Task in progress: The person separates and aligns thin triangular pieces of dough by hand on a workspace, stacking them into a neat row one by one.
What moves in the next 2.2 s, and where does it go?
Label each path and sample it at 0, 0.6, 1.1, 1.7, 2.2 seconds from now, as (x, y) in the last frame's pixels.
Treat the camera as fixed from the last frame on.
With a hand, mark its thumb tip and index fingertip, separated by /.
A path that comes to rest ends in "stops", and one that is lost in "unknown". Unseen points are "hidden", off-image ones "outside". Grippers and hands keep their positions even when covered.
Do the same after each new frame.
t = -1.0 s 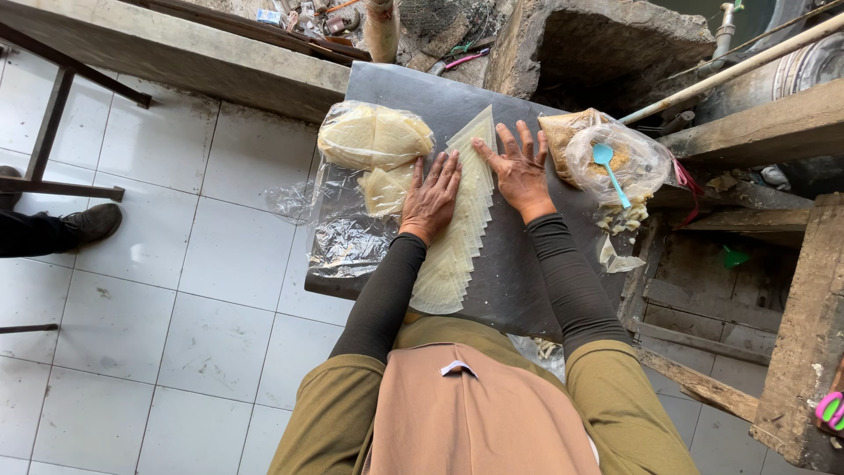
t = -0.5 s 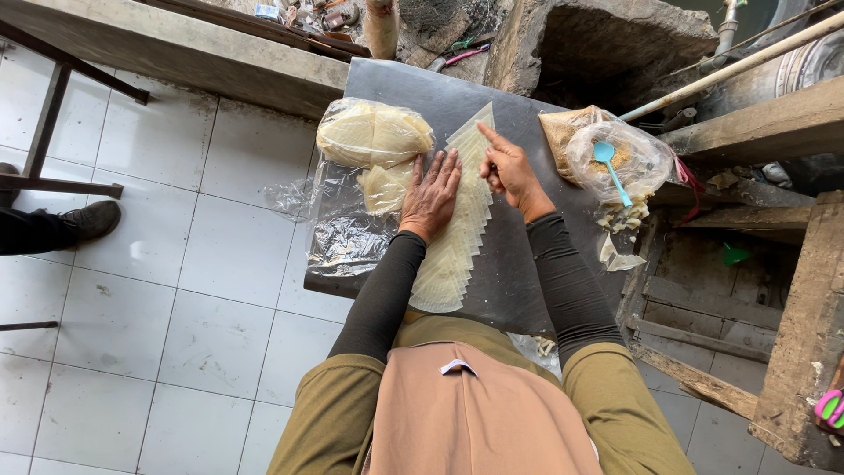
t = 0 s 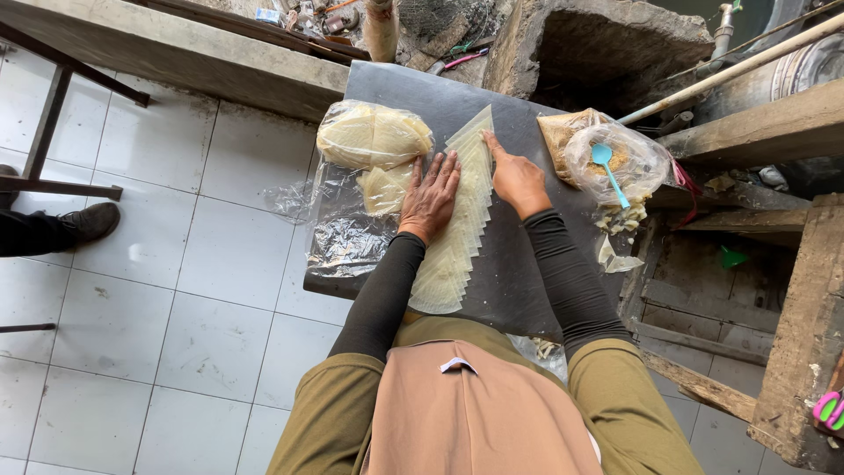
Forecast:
right hand: (504, 166)/(486, 126) (510, 157)/(481, 130) (513, 142)/(494, 108) (480, 159)/(485, 127) (474, 146)/(486, 120)

